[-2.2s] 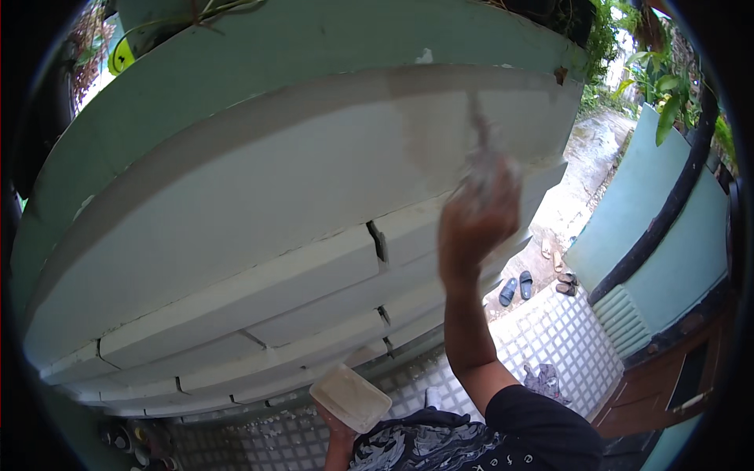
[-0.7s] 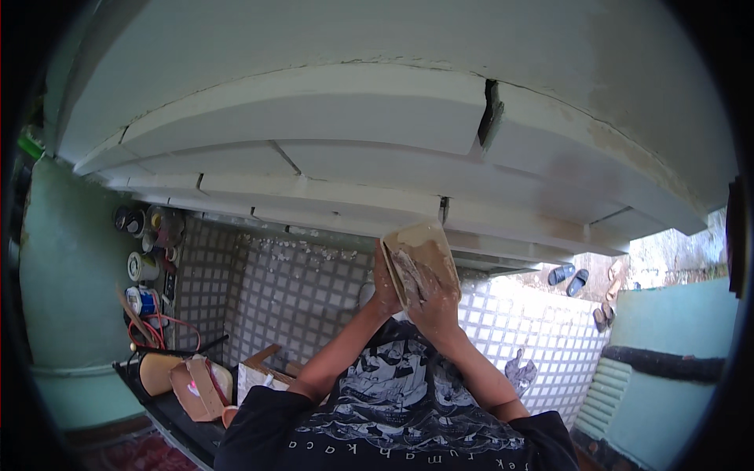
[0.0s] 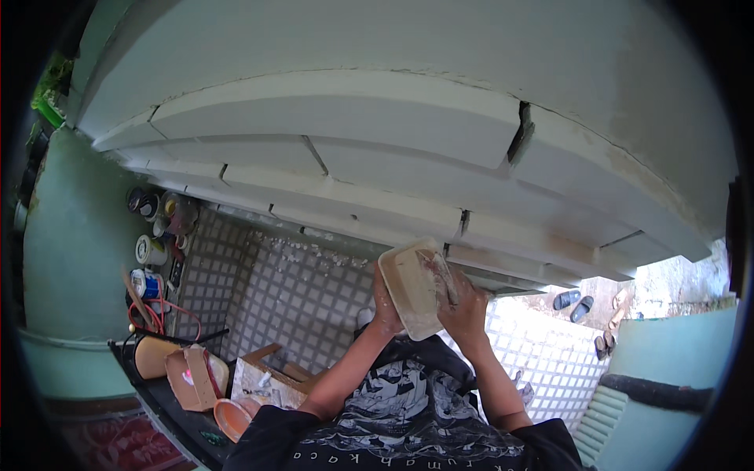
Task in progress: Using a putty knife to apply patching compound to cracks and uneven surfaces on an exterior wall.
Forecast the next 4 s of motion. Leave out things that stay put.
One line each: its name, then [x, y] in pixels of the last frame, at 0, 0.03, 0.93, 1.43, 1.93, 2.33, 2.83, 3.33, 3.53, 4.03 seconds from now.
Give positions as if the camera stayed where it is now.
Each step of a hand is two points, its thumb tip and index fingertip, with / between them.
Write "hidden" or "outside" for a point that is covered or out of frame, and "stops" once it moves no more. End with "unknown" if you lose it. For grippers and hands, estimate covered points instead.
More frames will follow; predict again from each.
rectangular plastic tub of patching compound: [415, 288] [413, 288] [361, 284] [371, 292] [409, 276] [434, 277] [425, 282] [369, 267] [355, 261] [343, 260]
red putty knife: [436, 271] [432, 273] [368, 288] [377, 295] [452, 281] [480, 277] [589, 239] outside [621, 59] [562, 47]
left hand: [373, 264]/[415, 252] [371, 262]/[414, 252] [332, 246]/[381, 257] [346, 252]/[390, 261] [370, 240]/[417, 244] [397, 238]/[442, 239] [386, 243]/[431, 245] [339, 226]/[382, 236] [328, 220]/[366, 229] [320, 216]/[356, 227]
right hand: [440, 293]/[443, 267] [438, 294]/[440, 268] [370, 299]/[381, 283] [377, 310]/[388, 295] [467, 291]/[473, 276] [488, 283]/[496, 266] [598, 265]/[617, 238] [507, 47]/[540, 11] [581, 91]/[635, 102] [569, 97]/[616, 81]

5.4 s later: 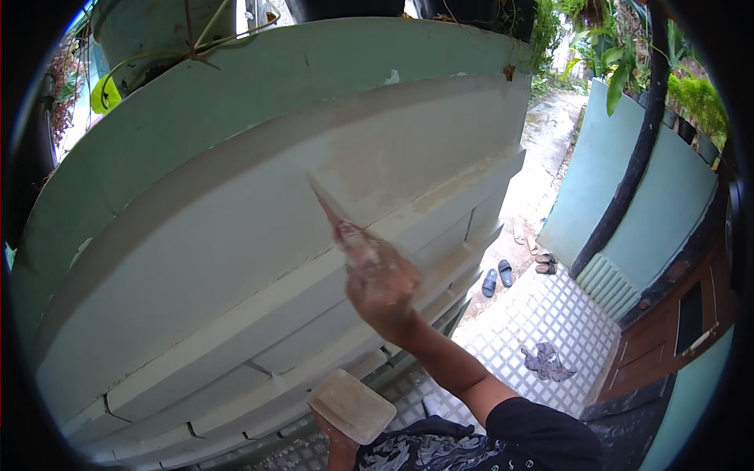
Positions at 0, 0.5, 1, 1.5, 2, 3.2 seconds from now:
red putty knife: [336, 218] [324, 219] [305, 220] [326, 211] [359, 184] [461, 144]
right hand: [357, 251]/[347, 225] [346, 260]/[327, 236] [325, 251]/[314, 224] [353, 242]/[342, 216] [375, 232]/[365, 197] [450, 187]/[457, 158]

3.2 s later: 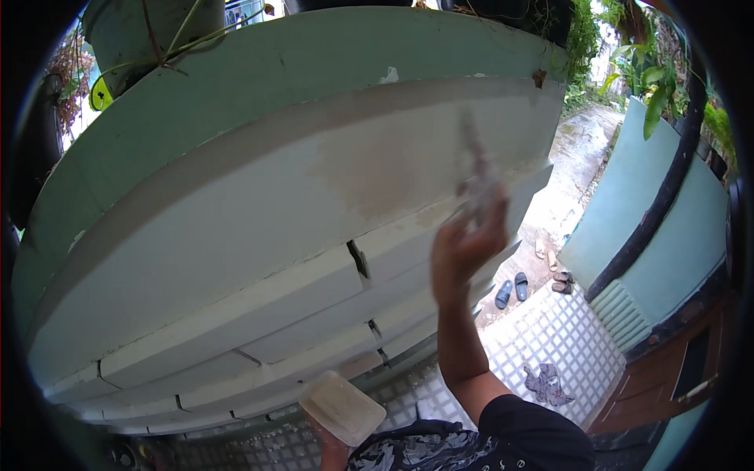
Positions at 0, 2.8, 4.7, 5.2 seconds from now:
red putty knife: [476, 159] [354, 170] [428, 175] [479, 159]
right hand: [459, 204]/[470, 173] [384, 214]/[381, 169] [423, 226]/[428, 196] [472, 184]/[479, 152]

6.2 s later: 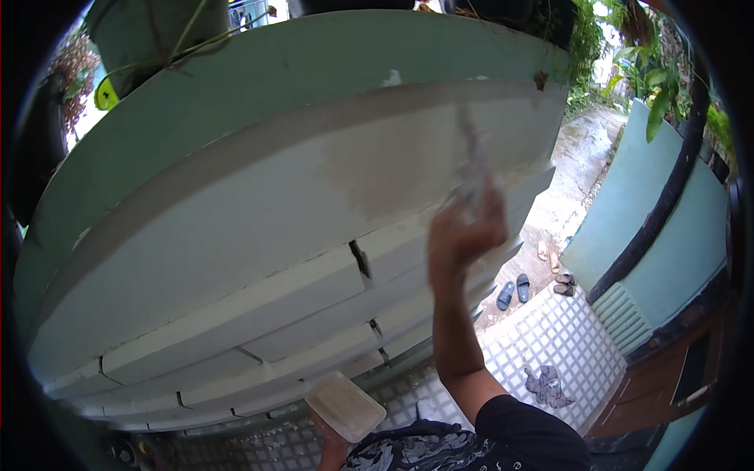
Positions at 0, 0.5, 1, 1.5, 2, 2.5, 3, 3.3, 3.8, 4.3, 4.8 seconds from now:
rectangular plastic tub of patching compound: [345, 406] [346, 408] [346, 395] [351, 403] [352, 422] [321, 443] [328, 452] [317, 445] [325, 416] [324, 404] [318, 405]
red putty knife: [471, 153] [309, 319] [348, 390] [350, 415] [348, 416] [324, 425] [359, 428] [377, 386] [435, 301] [453, 235] [453, 231]
left hand: [305, 404]/[325, 385] [308, 406]/[328, 389] [303, 399]/[328, 374] [313, 420]/[329, 391] [309, 433]/[332, 402] [279, 446]/[301, 421] [287, 422]/[313, 405] [298, 398]/[327, 384] [291, 376]/[317, 361] [289, 369]/[319, 360] [284, 377]/[314, 372]
right hand: [463, 185]/[474, 161] [322, 334]/[304, 320] [367, 400]/[356, 382] [365, 419]/[350, 409] [356, 411]/[346, 401] [335, 419]/[327, 407] [371, 433]/[374, 415] [388, 393]/[393, 371] [460, 317]/[461, 280] [491, 230]/[474, 213] [488, 215]/[467, 202]

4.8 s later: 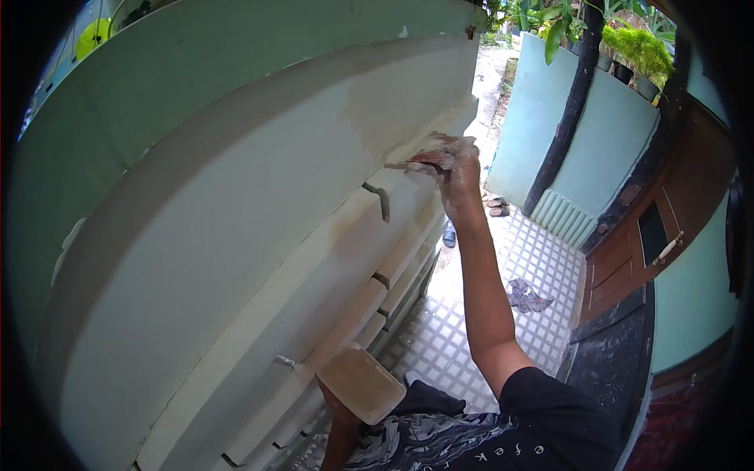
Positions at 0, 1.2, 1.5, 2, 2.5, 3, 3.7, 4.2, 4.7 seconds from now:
red putty knife: [431, 158] [437, 153] [419, 153] [404, 116] [402, 102] [392, 101] [371, 153] [434, 103] [376, 139]
right hand: [459, 135]/[433, 133] [466, 137]/[446, 131] [445, 140]/[438, 131] [422, 140]/[438, 104] [413, 127]/[433, 89] [413, 137]/[411, 104] [374, 190]/[387, 158] [444, 130]/[455, 96] [390, 186]/[401, 154]

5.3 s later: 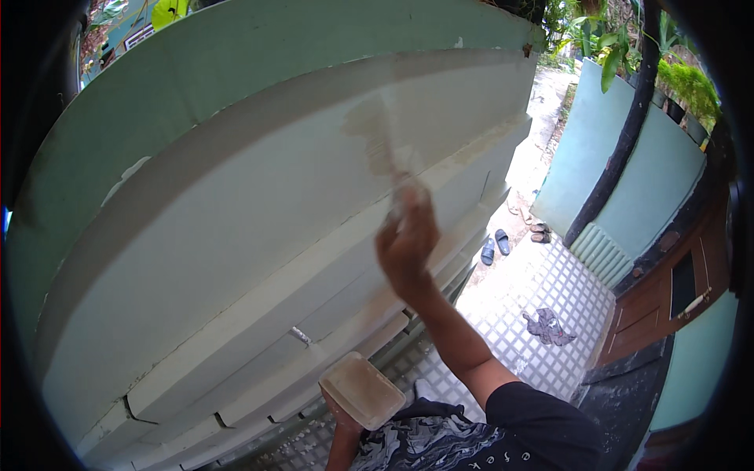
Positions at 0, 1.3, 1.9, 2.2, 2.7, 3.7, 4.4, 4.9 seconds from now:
red putty knife: [396, 167] [389, 111] [377, 182] [417, 168] [371, 175] [373, 190] [432, 158] [411, 164]
right hand: [391, 212]/[402, 180] [393, 171]/[392, 132] [396, 217]/[405, 187] [414, 201]/[424, 176] [377, 229]/[380, 207] [394, 224]/[393, 206] [444, 192]/[445, 177] [446, 193]/[429, 190]

